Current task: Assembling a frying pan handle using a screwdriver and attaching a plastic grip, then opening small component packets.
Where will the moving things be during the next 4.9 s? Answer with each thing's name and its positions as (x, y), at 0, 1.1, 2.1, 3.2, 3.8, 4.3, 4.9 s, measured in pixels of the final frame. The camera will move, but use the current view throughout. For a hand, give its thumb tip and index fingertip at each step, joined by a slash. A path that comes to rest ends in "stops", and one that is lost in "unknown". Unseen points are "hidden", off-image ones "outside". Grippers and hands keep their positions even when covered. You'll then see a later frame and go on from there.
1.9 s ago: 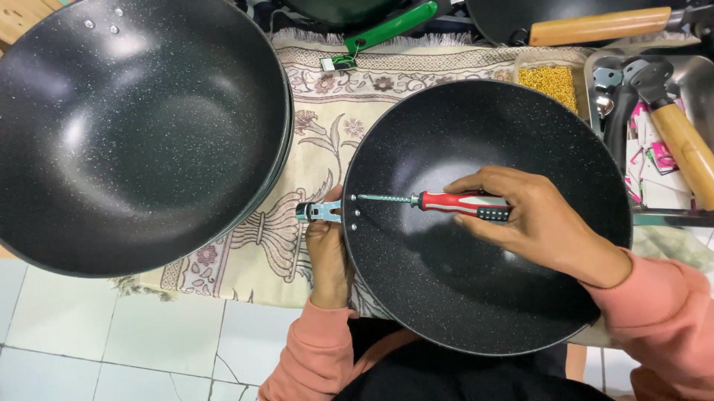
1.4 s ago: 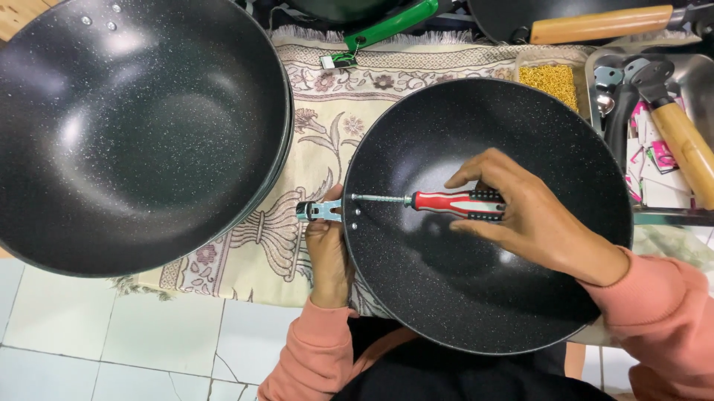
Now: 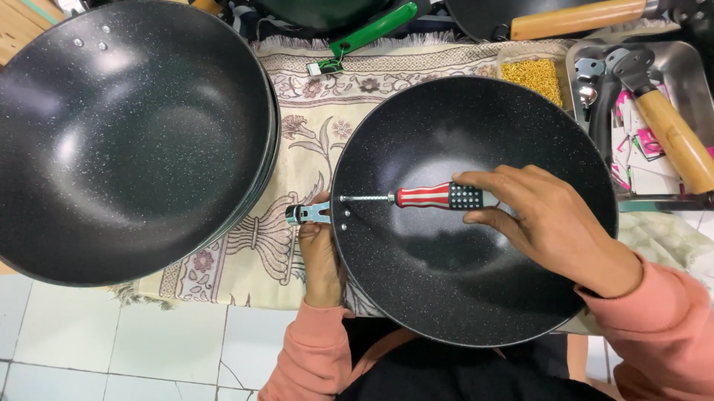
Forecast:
left hand: (333, 210)/(326, 194) (337, 213)/(325, 195) (335, 222)/(334, 210) stops
right hand: (472, 222)/(461, 179) (464, 216)/(456, 164) (460, 231)/(450, 187) (480, 217)/(468, 178) (473, 225)/(471, 183) (473, 233)/(463, 188) (471, 228)/(464, 183)

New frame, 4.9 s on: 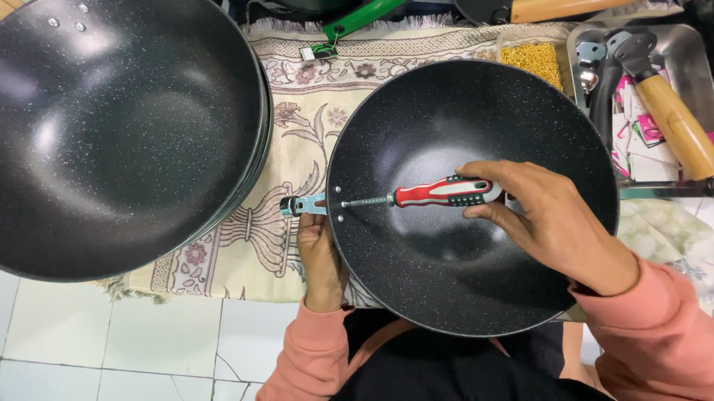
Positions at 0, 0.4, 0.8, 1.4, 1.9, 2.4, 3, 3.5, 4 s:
left hand: (332, 214)/(328, 205) (335, 214)/(329, 198) (326, 224)/(322, 216) (328, 227)/(322, 217) stops
right hand: (473, 217)/(466, 171) (467, 210)/(460, 168) (481, 209)/(471, 170) (476, 212)/(465, 171) (479, 221)/(462, 177) (487, 216)/(467, 172) (486, 213)/(476, 167) (488, 214)/(471, 172) (478, 209)/(470, 162)

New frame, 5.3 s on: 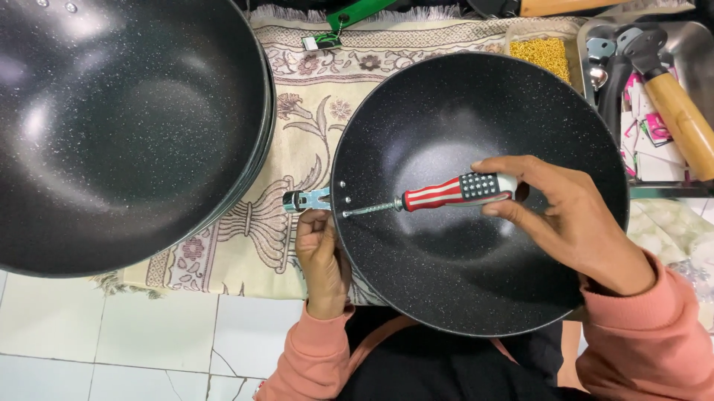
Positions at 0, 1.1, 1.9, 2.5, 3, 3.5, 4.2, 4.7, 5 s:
black speckled wok with metal handle bracket: (480, 194) (477, 195) (478, 195) (478, 195) (476, 194) (477, 195) (479, 195) (468, 200) (459, 208)
left hand: (333, 221)/(324, 214) (331, 224)/(322, 216) (332, 225)/(324, 218) (332, 225)/(324, 217) (332, 224)/(324, 218) (332, 225)/(325, 220) (332, 227)/(325, 222) (330, 232)/(321, 228) (338, 239)/(328, 197)
right hand: (487, 214)/(479, 168) (485, 216)/(476, 167) (491, 216)/(476, 173) (486, 212)/(475, 166) (483, 211)/(478, 165) (486, 211)/(478, 170) (490, 219)/(478, 172) (481, 203)/(470, 185) (490, 213)/(482, 184)

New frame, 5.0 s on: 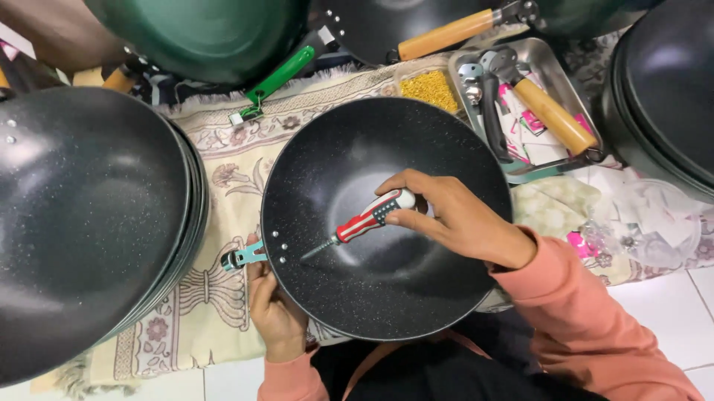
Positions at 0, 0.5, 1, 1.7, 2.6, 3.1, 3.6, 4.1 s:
black speckled wok with metal handle bracket: (386, 218) (404, 206) (390, 191) (314, 131) (300, 136) (306, 136) (313, 144) (311, 140)
American flag pattern screwdriver: (363, 223) (568, 126) (580, 106) (544, 118) (531, 114) stops
black plastic handle grip: hidden hidden hidden (469, 143) (456, 149) (451, 157) (462, 173) (508, 205)
left hand: (278, 277)/(260, 237) (328, 307)/(310, 302) (428, 305)/(439, 295) (379, 221)/(394, 207) (366, 233)/(370, 225) (377, 227)/(386, 213) (389, 223)/(399, 207) (413, 268)/(404, 228)
right hand: (393, 221)/(381, 197) (612, 154)/(639, 125) (593, 136)/(634, 112) (546, 154)/(572, 128) (463, 199)/(455, 169) (455, 202)/(459, 162) (471, 201)/(469, 172) (562, 235)/(560, 198)

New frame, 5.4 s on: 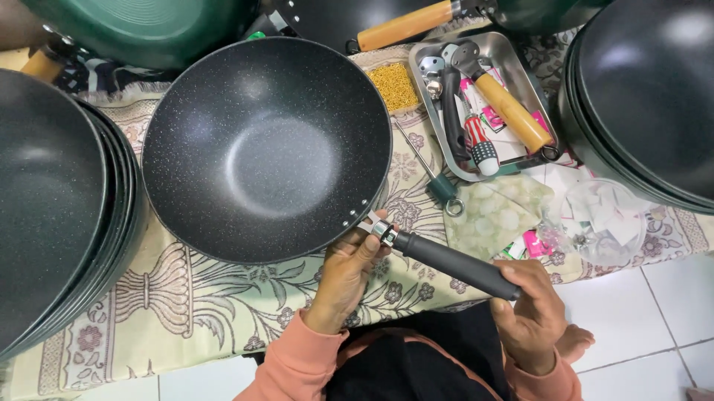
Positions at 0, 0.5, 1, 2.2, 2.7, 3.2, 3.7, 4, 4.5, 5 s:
black plastic handle grip: (455, 265) (453, 272) (451, 274) (454, 266) (453, 261) (472, 250) (476, 247) (469, 250) (461, 250) (444, 245)
left hand: (376, 241)/(382, 214) (376, 241)/(382, 216) (376, 242)/(382, 215) (377, 242)/(382, 215) (375, 242)/(381, 215) (386, 227)/(392, 200) (384, 225)/(392, 199) (384, 226)/(390, 200) (383, 226)/(391, 205) (380, 226)/(389, 212)
right hand: (488, 296)/(502, 270) (485, 313)/(504, 283) (481, 312)/(499, 289) (490, 306)/(505, 275) (484, 292)/(499, 266) (509, 268)/(498, 240) (514, 269)/(513, 241) (499, 280)/(519, 263) (488, 291)/(513, 270) (467, 286)/(490, 260)

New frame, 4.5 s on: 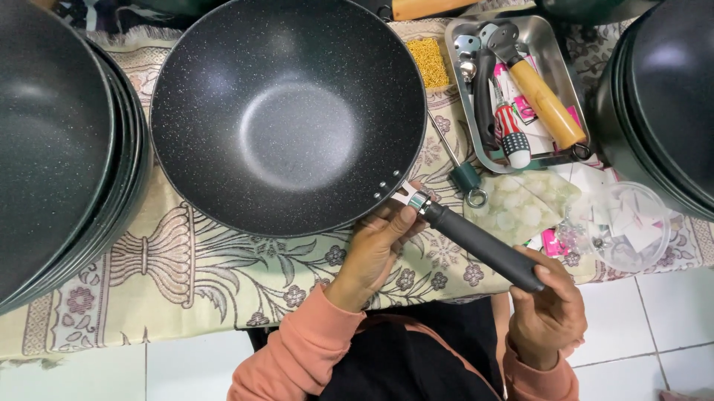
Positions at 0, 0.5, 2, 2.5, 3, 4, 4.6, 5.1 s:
black speckled wok with metal handle bracket: (289, 115) (286, 114) (299, 112) (290, 102) stops
black plastic handle grip: (484, 246) (469, 240) (455, 248) (467, 215) stops
green end cap with long ring bolt: (463, 175) (463, 175) (458, 174) (563, 221) (650, 319) (546, 265) stops
left hand: (409, 214)/(417, 192) (405, 214)/(414, 200) (434, 238)/(442, 218) (442, 202)/(451, 185) (441, 202)/(447, 178) (443, 204)/(447, 177) (440, 199)/(448, 177) (535, 274)/(525, 212)
right hand: (509, 290)/(538, 271) (488, 283)/(518, 259) (457, 189)/(467, 153) (565, 236)/(566, 195) (676, 340)/(659, 296) (537, 284)/(558, 252) (531, 271)/(542, 240) (529, 273)/(541, 242)

